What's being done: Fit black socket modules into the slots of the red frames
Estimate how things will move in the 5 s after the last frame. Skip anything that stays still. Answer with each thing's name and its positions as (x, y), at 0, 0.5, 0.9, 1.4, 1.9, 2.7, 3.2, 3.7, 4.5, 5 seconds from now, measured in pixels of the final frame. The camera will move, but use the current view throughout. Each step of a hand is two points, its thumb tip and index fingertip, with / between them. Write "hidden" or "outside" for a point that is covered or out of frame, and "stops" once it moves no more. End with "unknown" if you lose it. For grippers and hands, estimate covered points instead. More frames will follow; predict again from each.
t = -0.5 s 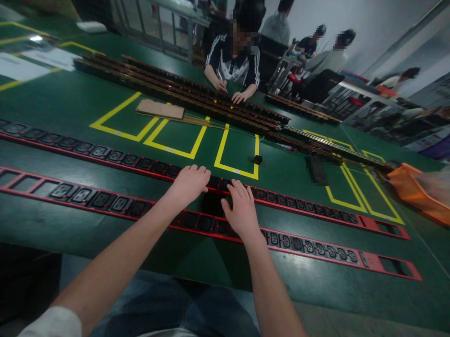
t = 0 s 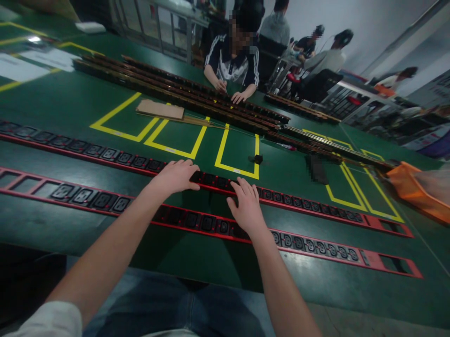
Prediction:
long red frame fully filled with black sockets: (202, 180) (203, 179) (204, 179) (205, 179) (204, 179) (206, 181) (208, 181) (203, 180) (211, 181) (211, 181)
left hand: (198, 186)/(198, 173) (199, 186)/(198, 172) (200, 185)/(198, 172) (203, 186)/(199, 175) (197, 186)/(195, 172) (202, 187)/(200, 175) (202, 187)/(198, 174) (187, 185)/(187, 171) (199, 186)/(200, 174) (195, 186)/(197, 172)

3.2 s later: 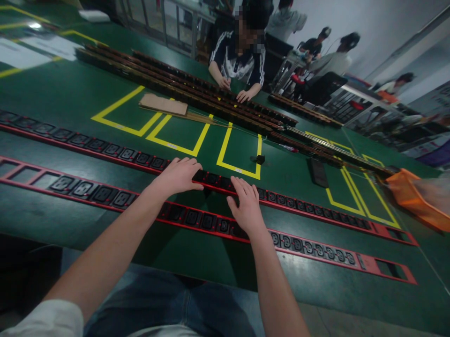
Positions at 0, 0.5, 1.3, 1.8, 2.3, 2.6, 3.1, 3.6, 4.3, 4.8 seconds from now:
left hand: (203, 186)/(200, 173) (188, 183)/(189, 169) (200, 185)/(201, 172) (196, 184)/(199, 170) (193, 181)/(194, 172) (201, 185)/(203, 173) (201, 184)/(204, 172) (184, 180)/(185, 166) (189, 182)/(191, 173) (198, 186)/(201, 174)

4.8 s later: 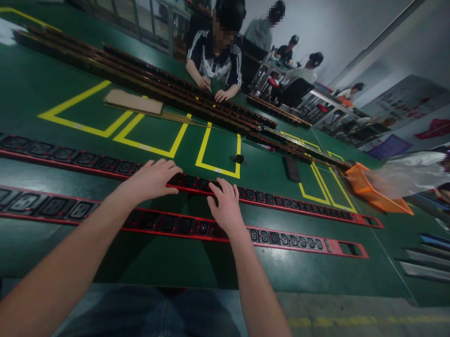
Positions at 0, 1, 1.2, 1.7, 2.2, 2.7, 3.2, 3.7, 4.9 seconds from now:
long red frame fully filled with black sockets: (195, 183) (198, 183) (201, 184) (207, 185) (211, 186) (211, 185) (221, 190) stops
left hand: (176, 188)/(179, 175) (164, 186)/(166, 172) (164, 185)/(165, 173) (178, 188)/(178, 175) (178, 187)/(179, 174) (160, 185)/(162, 172) (180, 189)/(182, 177) (178, 189)/(182, 175) (167, 188)/(169, 174)

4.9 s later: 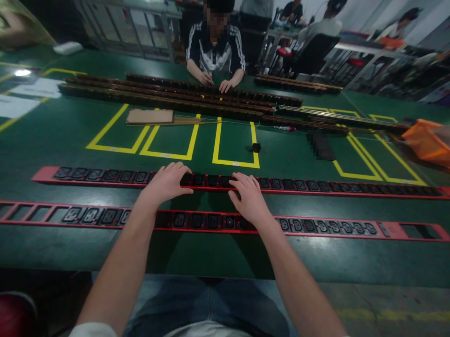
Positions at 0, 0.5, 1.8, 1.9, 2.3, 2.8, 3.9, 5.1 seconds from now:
long red frame fully filled with black sockets: (243, 183) (244, 184) (248, 183) (251, 184) (253, 184) (253, 183) (258, 183) (258, 183)

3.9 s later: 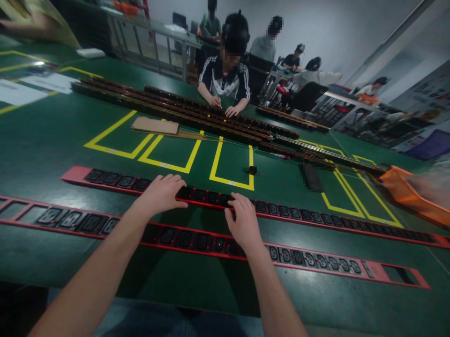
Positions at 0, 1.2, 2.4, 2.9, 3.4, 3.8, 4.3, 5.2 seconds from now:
left hand: (186, 202)/(184, 190) (187, 202)/(184, 189) (186, 203)/(183, 190) (186, 203)/(184, 190) (182, 203)/(178, 190) (185, 205)/(181, 192) (185, 205)/(182, 191) (147, 203)/(152, 190)
right hand: (227, 209)/(225, 204) (220, 215)/(215, 197) unknown

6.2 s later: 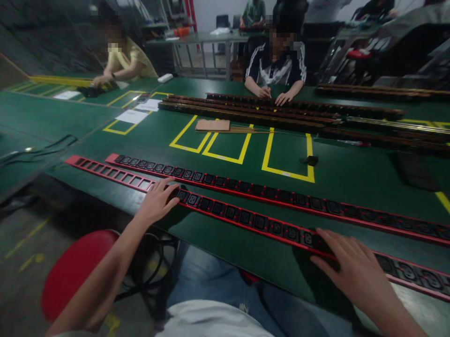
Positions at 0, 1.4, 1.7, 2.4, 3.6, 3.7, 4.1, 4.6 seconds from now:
long red frame fully filled with black sockets: (264, 193) (264, 193) (264, 193) (264, 193) (256, 218) (252, 221) (267, 228) (267, 228)
long red socket frame with several empty slots: (219, 210) (233, 155) (228, 157) (228, 160) (227, 161) (227, 161) (227, 161) (232, 169)
right hand: (313, 252)/(315, 229) (319, 180)/(321, 159) (290, 175)/(295, 160) (280, 177)/(286, 163) (313, 248)/(319, 235) (310, 253)/(315, 239) (320, 183)/(323, 167) (323, 200)/(324, 186)

